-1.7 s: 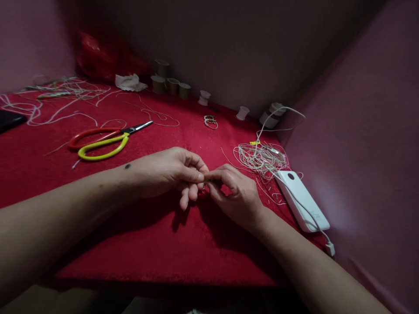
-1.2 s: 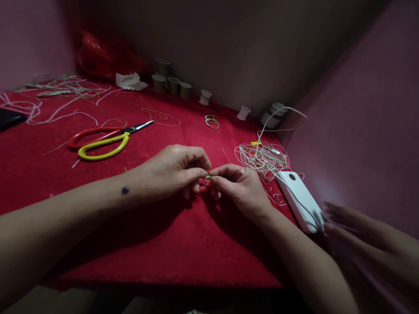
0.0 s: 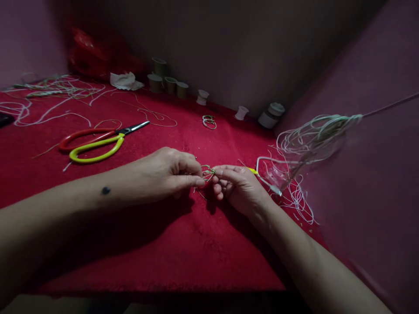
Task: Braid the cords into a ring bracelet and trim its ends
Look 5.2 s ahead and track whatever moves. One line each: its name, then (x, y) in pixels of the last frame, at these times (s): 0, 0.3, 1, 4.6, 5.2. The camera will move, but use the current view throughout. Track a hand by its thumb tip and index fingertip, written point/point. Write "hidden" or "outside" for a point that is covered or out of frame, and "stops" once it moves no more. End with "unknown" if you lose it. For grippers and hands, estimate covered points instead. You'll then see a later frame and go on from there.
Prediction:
left hand: (206, 181)/(192, 193) (211, 186)/(211, 201) (214, 197)/(217, 211) (300, 280)/(291, 278) (314, 255)/(314, 264)
right hand: (215, 171)/(213, 173) (215, 172)/(212, 174) (212, 176)/(211, 181) (220, 169)/(221, 168) (220, 168)/(224, 168)

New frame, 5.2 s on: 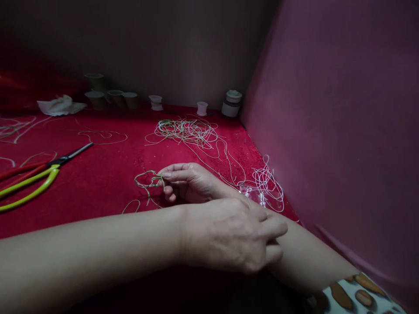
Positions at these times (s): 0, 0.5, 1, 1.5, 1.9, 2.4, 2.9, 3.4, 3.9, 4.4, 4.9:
green braided cord ring: (151, 181) (151, 185) (150, 180) (153, 175) (153, 176) (154, 178) (156, 185) (159, 189) (156, 185) (153, 188) (152, 189)
left hand: (260, 238)/(263, 247) (257, 100)/(268, 102) (150, 165)/(148, 175) (163, 179)/(157, 193) (157, 179)/(153, 190) (158, 184)/(163, 191) (154, 183)/(163, 191) (153, 185)/(162, 189) (157, 185)/(158, 192) (155, 183)/(151, 197) (152, 190)/(149, 199)
right hand: (162, 175)/(163, 174) (160, 180)/(160, 180) (162, 176)/(160, 172) (156, 176)/(156, 173) (149, 180)/(156, 179) (154, 176)/(156, 182) (152, 177)/(158, 179) (153, 182)/(161, 182) (157, 185)/(160, 178) (158, 187)/(157, 179) (155, 190)/(154, 181)

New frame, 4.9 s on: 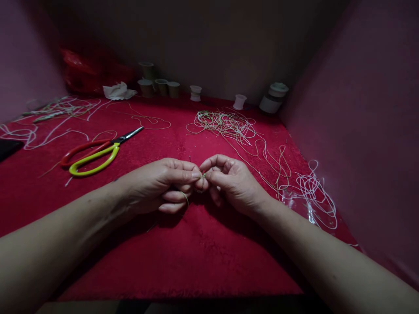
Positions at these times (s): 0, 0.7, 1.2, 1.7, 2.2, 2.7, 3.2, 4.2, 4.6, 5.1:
green braided cord ring: (202, 177) (205, 175) (206, 167) (201, 171) (200, 171) (201, 174) (198, 184) (195, 177) (198, 177) (201, 177)
left hand: (202, 177)/(200, 186) (201, 176)/(200, 183) (208, 179)/(205, 187) (191, 159)/(196, 163) (197, 166)/(202, 162) (207, 169)/(203, 176) (208, 178)/(197, 184) (186, 152)/(185, 161) (193, 165)/(193, 160) (201, 170)/(195, 177)
right hand: (205, 178)/(204, 169) (209, 171)/(207, 160) (211, 166)/(214, 157) (210, 171)/(211, 162) (207, 170)/(208, 162) (203, 174)/(205, 168) (203, 186)/(202, 179) (201, 182)/(198, 167) (202, 176)/(201, 170) (201, 175)/(203, 170)

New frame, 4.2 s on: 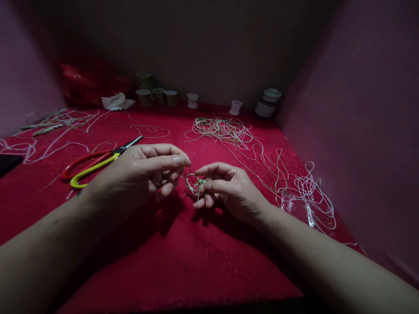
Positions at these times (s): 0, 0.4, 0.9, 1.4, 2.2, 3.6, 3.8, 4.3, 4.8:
green braided cord ring: (197, 185) (199, 185) (202, 185) (204, 178) (204, 179) (201, 182) stops
left hand: (188, 162)/(187, 170) (194, 173)/(194, 168) (202, 178)/(197, 185) (204, 177)/(197, 186) (204, 178)/(204, 175) (202, 179)/(196, 183) (201, 177)/(196, 181) (203, 178)/(199, 178) (203, 186)/(204, 184)
right hand: (203, 189)/(199, 175) (204, 184)/(202, 177) (202, 183)/(204, 178) (201, 178)/(206, 176) (202, 183)/(207, 181) (203, 186)/(204, 184) (203, 185)/(204, 183) (202, 182)/(204, 182) (200, 186)/(203, 183)

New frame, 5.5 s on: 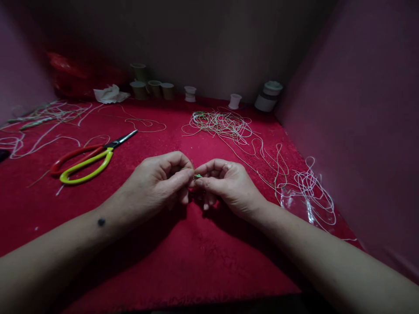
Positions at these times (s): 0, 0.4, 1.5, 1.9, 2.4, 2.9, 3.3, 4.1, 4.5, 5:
green braided cord ring: (197, 179) (196, 182) (202, 183) (199, 188) (195, 194) (191, 200) (190, 186) (191, 182) (195, 182) (195, 183)
left hand: (196, 172)/(192, 180) (200, 175)/(192, 188) (203, 166)/(202, 182) (207, 168)/(193, 185) (210, 172)/(198, 190) (194, 163)/(183, 182) (187, 156)/(195, 162) (186, 166)/(188, 149) (202, 175)/(199, 176) (203, 172)/(198, 179)
right hand: (191, 182)/(196, 176) (196, 181)/(198, 179) (198, 184)/(203, 178) (197, 193)/(201, 185) (195, 193)/(198, 191) (198, 200)/(200, 195) (197, 189)/(199, 183) (198, 177)/(203, 177) (198, 174)/(203, 175) (195, 180)/(199, 181)

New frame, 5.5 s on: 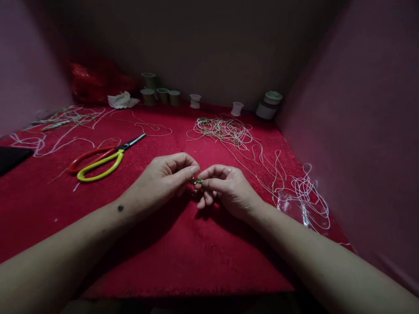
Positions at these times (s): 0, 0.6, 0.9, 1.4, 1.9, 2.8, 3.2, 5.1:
green braided cord ring: (197, 183) (196, 185) (198, 185) (202, 183) (200, 186) (196, 193) (199, 192) (198, 180)
left hand: (202, 170)/(198, 177) (203, 176)/(197, 184) (203, 183)/(192, 196) (201, 182)/(198, 191) (203, 174)/(202, 182) (200, 174)/(195, 186) (201, 176)/(198, 184) unknown
right hand: (200, 184)/(200, 181) (197, 184)/(200, 181) (200, 184)/(200, 180) (200, 183)/(201, 180) (202, 188)/(200, 184) (201, 190)/(200, 191) (204, 186)/(204, 188) (206, 180)/(208, 178)

